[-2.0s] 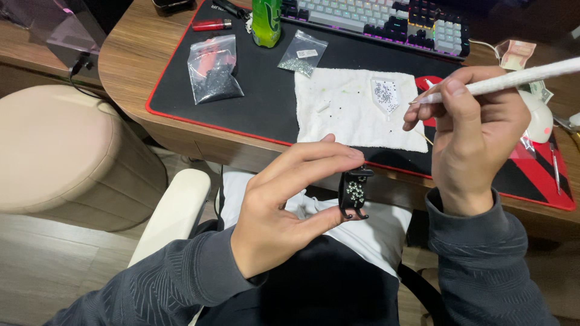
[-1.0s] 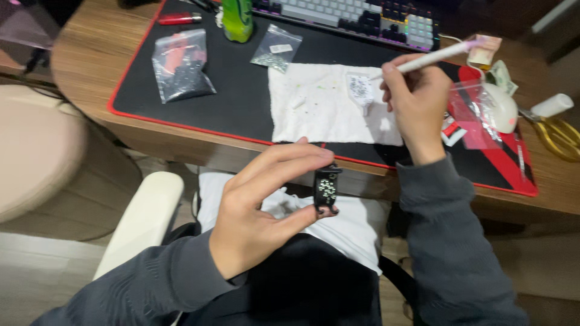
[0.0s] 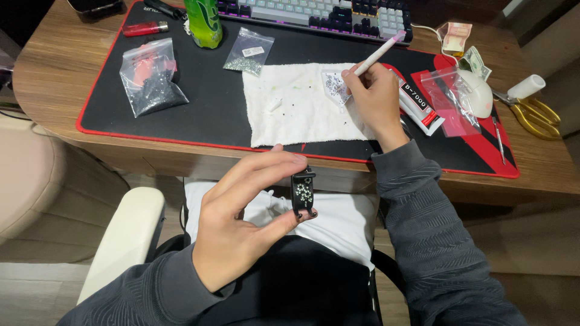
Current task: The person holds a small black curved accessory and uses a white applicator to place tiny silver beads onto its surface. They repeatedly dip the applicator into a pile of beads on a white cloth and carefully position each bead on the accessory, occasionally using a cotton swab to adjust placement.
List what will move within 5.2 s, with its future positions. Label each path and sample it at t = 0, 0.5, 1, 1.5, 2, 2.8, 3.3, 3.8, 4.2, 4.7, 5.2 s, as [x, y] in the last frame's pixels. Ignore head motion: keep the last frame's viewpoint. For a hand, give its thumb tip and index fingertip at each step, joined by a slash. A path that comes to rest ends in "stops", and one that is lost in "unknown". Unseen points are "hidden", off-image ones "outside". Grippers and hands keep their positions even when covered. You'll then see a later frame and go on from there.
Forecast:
small black curved accessory: [303, 193] [302, 194] [303, 193] [304, 195] [303, 195] [306, 194] [306, 193] [305, 192] [294, 184] [292, 185] [292, 189]
white applicator pen: [372, 59] [375, 60] [376, 59] [378, 60] [384, 59] [364, 56] [360, 58] [381, 49] [415, 45] [400, 123] [417, 145]
left hand: [307, 205]/[302, 168] [310, 206]/[301, 168] [310, 206]/[301, 167] [307, 206]/[302, 169] [308, 207]/[304, 169] [311, 207]/[305, 169] [310, 206]/[305, 170] [309, 203]/[303, 168] [302, 200]/[293, 159] [305, 203]/[289, 158] [305, 207]/[288, 159]
right hand: [346, 72]/[347, 78] [350, 71]/[352, 77] [353, 75]/[354, 80] [354, 75]/[355, 80] [359, 70]/[359, 74] [342, 62]/[344, 67] [339, 66]/[339, 70] [350, 58]/[351, 61] [358, 56]/[356, 69] [340, 143]/[338, 153] [340, 167]/[336, 169]

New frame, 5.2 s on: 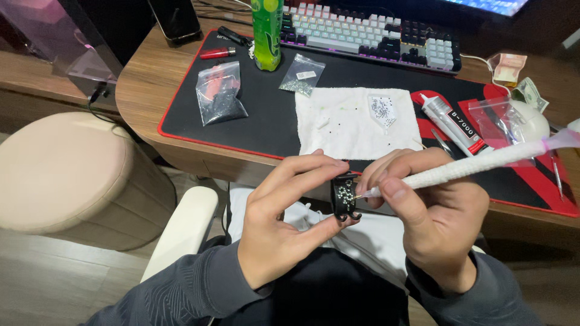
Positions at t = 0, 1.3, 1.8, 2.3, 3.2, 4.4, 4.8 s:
small black curved accessory: [344, 197] [347, 201] [347, 201] [347, 202] [350, 216] [349, 211] [349, 210]
white applicator pen: [467, 167] [463, 176] [462, 178] [464, 180] [474, 201] [463, 188] [461, 185]
left hand: [354, 214]/[344, 170] [354, 216]/[345, 173] [351, 215]/[346, 173] [354, 216]/[346, 174] [360, 234]/[348, 184] [359, 231]/[347, 179] [357, 229]/[346, 178]
right hand: [392, 180]/[386, 182] [385, 180]/[384, 184] [378, 181]/[382, 186] [376, 183]/[379, 186] [413, 205]/[400, 209] [387, 190]/[389, 194] [389, 186]/[390, 190]

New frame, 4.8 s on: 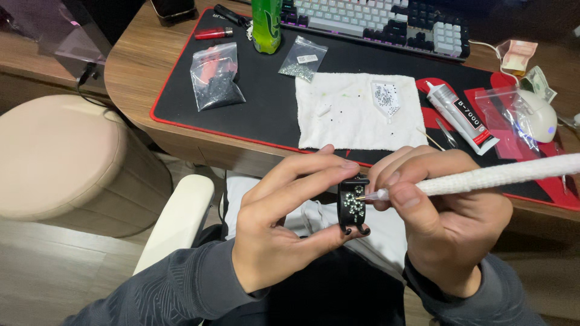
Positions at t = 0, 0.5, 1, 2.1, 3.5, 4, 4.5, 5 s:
small black curved accessory: [353, 204] [352, 203] [351, 202] [347, 198] [338, 185] [333, 177] stops
white applicator pen: [476, 180] [470, 168] [463, 164] [450, 158] [425, 143] [406, 136] stops
left hand: [361, 224]/[351, 170] [359, 216]/[351, 171] [353, 212]/[350, 172] [350, 210]/[335, 154] [337, 192]/[328, 150] [337, 189]/[324, 145] stops
right hand: [397, 179]/[397, 184] [405, 179]/[397, 181] [406, 180]/[395, 181] [403, 174]/[390, 178] [388, 160]/[377, 168] [377, 149]/[367, 159] stops

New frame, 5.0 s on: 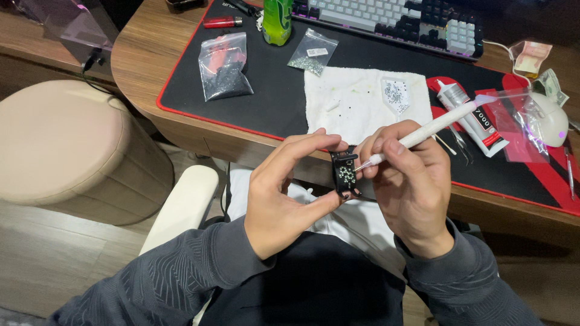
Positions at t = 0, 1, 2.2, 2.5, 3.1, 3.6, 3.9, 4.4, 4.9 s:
small black curved accessory: [345, 173] [345, 173] [348, 178] [350, 184] [352, 187] [352, 186] [350, 185] [349, 183] [344, 178]
white applicator pen: [421, 134] [420, 134] [415, 137] [418, 140] [418, 140] [419, 141] [420, 142] [426, 147] [467, 164]
left hand: [347, 187]/[337, 141] [348, 188]/[337, 141] [354, 195]/[338, 146] [358, 204]/[338, 151] [353, 199]/[343, 155] [353, 200]/[342, 155] [355, 201]/[340, 153] [357, 201]/[340, 152] [348, 194]/[339, 151]
right hand: [389, 145]/[378, 154] [389, 145]/[379, 154] [397, 143]/[385, 157] [402, 148]/[389, 159] [405, 149]/[390, 161] [406, 150]/[391, 162] [407, 152]/[391, 163] [407, 160]/[392, 166] [419, 181]/[404, 178]

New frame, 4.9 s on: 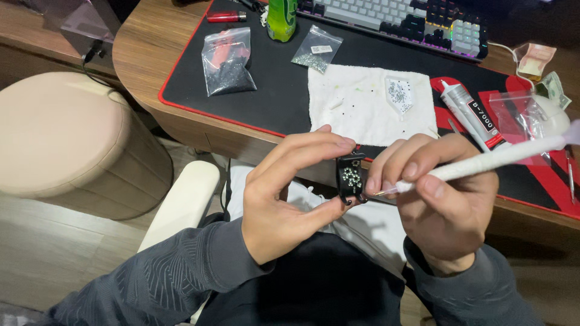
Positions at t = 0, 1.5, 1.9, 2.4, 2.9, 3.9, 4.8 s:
white applicator pen: [476, 165] [473, 187] [476, 184] [481, 171] [476, 156] [475, 153] [513, 99]
left hand: [353, 193]/[346, 149] [347, 191]/[346, 153] [352, 193]/[347, 155] [356, 197]/[346, 152] [364, 199]/[347, 153] [361, 196]/[348, 155] [356, 193]/[345, 150]
right hand: [426, 182]/[411, 178] [389, 189]/[387, 183] [397, 187]/[392, 178] [410, 171]/[407, 164] [419, 160]/[407, 160] [413, 163]/[406, 160] [471, 86]/[465, 92]

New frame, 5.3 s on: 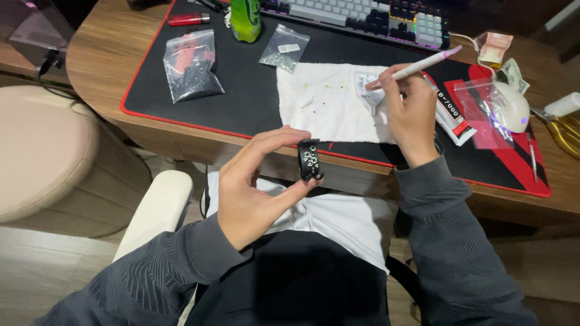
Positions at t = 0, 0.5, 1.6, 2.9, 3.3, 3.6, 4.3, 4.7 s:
white applicator pen: [413, 69] [414, 96] [352, 109] stops
B-7000 glue tube: [449, 113] [449, 113] [433, 89] [420, 103] [416, 101] [416, 101] [416, 101] hidden
thin wooden cotton swab: [412, 131] [412, 131] [412, 131] hidden hidden hidden [410, 97] [398, 107]
right hand: [383, 72]/[383, 78] [393, 88]/[391, 80] [422, 92]/[440, 67] [422, 119]/[421, 120] [415, 113]/[417, 117] [410, 108]/[415, 110] [406, 99]/[404, 102] [395, 111]/[396, 112]

